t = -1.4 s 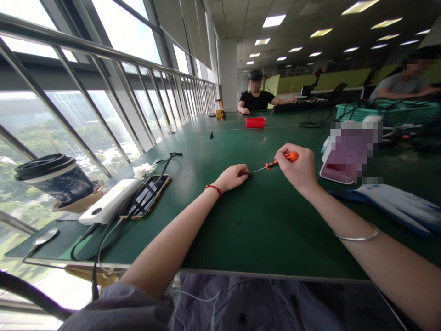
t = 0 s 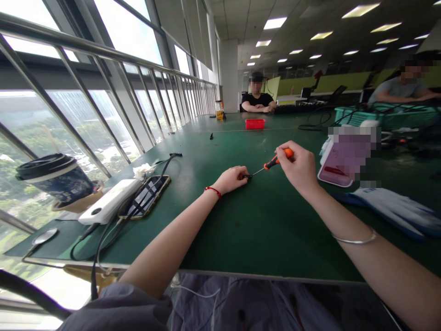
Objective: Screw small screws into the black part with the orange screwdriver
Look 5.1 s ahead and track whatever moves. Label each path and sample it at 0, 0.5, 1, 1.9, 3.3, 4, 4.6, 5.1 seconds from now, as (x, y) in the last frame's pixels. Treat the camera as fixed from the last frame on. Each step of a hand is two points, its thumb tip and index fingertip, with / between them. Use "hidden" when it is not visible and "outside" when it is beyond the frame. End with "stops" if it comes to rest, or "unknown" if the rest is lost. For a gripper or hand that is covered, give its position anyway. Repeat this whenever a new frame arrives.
right hand: (278, 151)/(278, 157) (275, 157)/(276, 151) (274, 159)/(276, 151) (274, 159)/(276, 148) (268, 159)/(274, 158) (268, 159)/(271, 159) (269, 160)/(270, 150) (269, 158)/(271, 159)

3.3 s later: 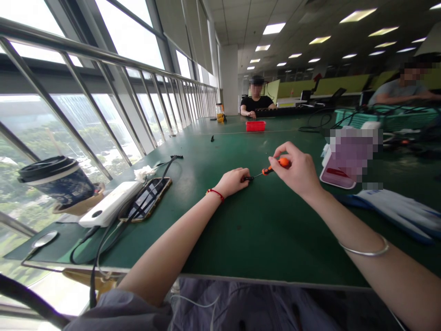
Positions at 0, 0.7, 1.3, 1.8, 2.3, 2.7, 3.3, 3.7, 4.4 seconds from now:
right hand: (270, 160)/(276, 159) (270, 161)/(273, 160) (271, 162)/(272, 152) (271, 160)/(273, 160) (271, 160)/(272, 153) (270, 161)/(272, 151) (269, 161)/(271, 157) (267, 159)/(272, 162) (267, 161)/(269, 152)

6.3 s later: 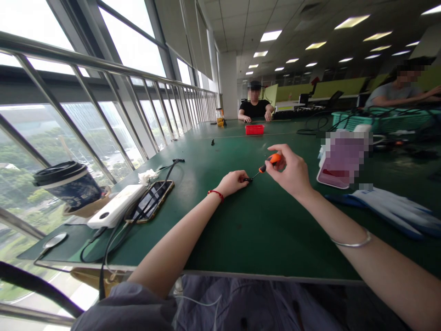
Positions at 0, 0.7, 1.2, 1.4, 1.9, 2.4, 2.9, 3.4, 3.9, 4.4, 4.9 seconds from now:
orange and black screwdriver: (266, 165) (265, 166) (266, 166) (268, 171) (270, 168) (270, 169) (269, 169) (269, 170) (266, 173) (268, 172) (261, 176)
right hand: (267, 163)/(268, 155) (265, 165)/(266, 156) (266, 166)/(266, 157) (265, 162)/(268, 166) (268, 158)/(274, 165) (269, 159)/(272, 161) (269, 161)/(270, 159) (271, 162)/(271, 169) (267, 165)/(267, 171) (270, 162)/(270, 170) (262, 181)/(258, 177)

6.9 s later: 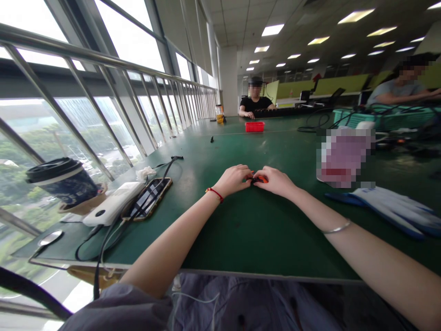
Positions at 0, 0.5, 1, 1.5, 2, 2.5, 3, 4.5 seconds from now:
orange and black screwdriver: (260, 178) (269, 162) (268, 165) (268, 166) (266, 163) (263, 162) (266, 171) (267, 164)
right hand: (255, 183)/(254, 180) (269, 159)/(272, 160) (269, 161)/(272, 162) (266, 160)/(271, 158) (264, 164)/(269, 154) (260, 166)/(268, 154) (258, 167)/(263, 162) (263, 162)/(268, 165)

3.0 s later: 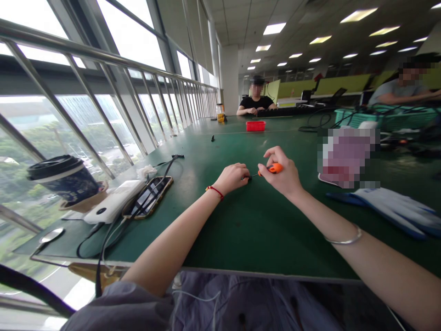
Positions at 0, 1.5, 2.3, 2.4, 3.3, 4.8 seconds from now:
right hand: (260, 166)/(265, 162) (265, 161)/(270, 164) (266, 163)/(277, 152) (267, 161)/(275, 156) (270, 156)/(277, 150) (259, 178)/(257, 174)

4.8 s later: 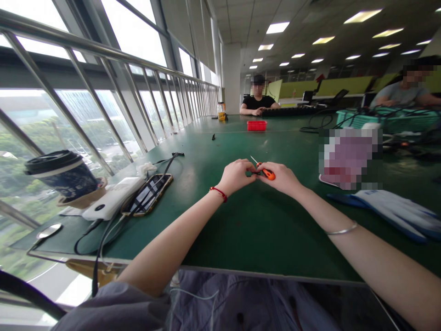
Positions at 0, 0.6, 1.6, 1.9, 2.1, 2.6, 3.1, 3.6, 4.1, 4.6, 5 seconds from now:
orange and black screwdriver: (263, 169) (275, 161) (276, 168) (276, 169) (275, 169) (276, 169) (275, 169) (275, 169) (278, 159) (286, 156) (275, 160)
small black part: (253, 172) (253, 171) (193, 167) (192, 168) (193, 168) (193, 168) (193, 169) (193, 169) (225, 171) (254, 183) (255, 182)
left hand: (254, 176)/(255, 175) (253, 175)/(252, 174) (195, 169)/(193, 167) (191, 164)/(188, 164) (192, 166)/(189, 167) (192, 167)/(190, 168) (193, 168)/(190, 168) (193, 166)/(190, 166) (225, 171)/(224, 172) (252, 181)/(252, 182) (252, 181)/(253, 182)
right hand: (259, 177)/(257, 174) (268, 166)/(268, 166) (271, 173)/(270, 173) (271, 173)/(270, 173) (271, 174)/(269, 174) (270, 174)/(269, 174) (270, 174)/(269, 174) (270, 174)/(269, 174) (275, 164)/(274, 160) (281, 147)/(287, 139) (270, 155)/(275, 146)

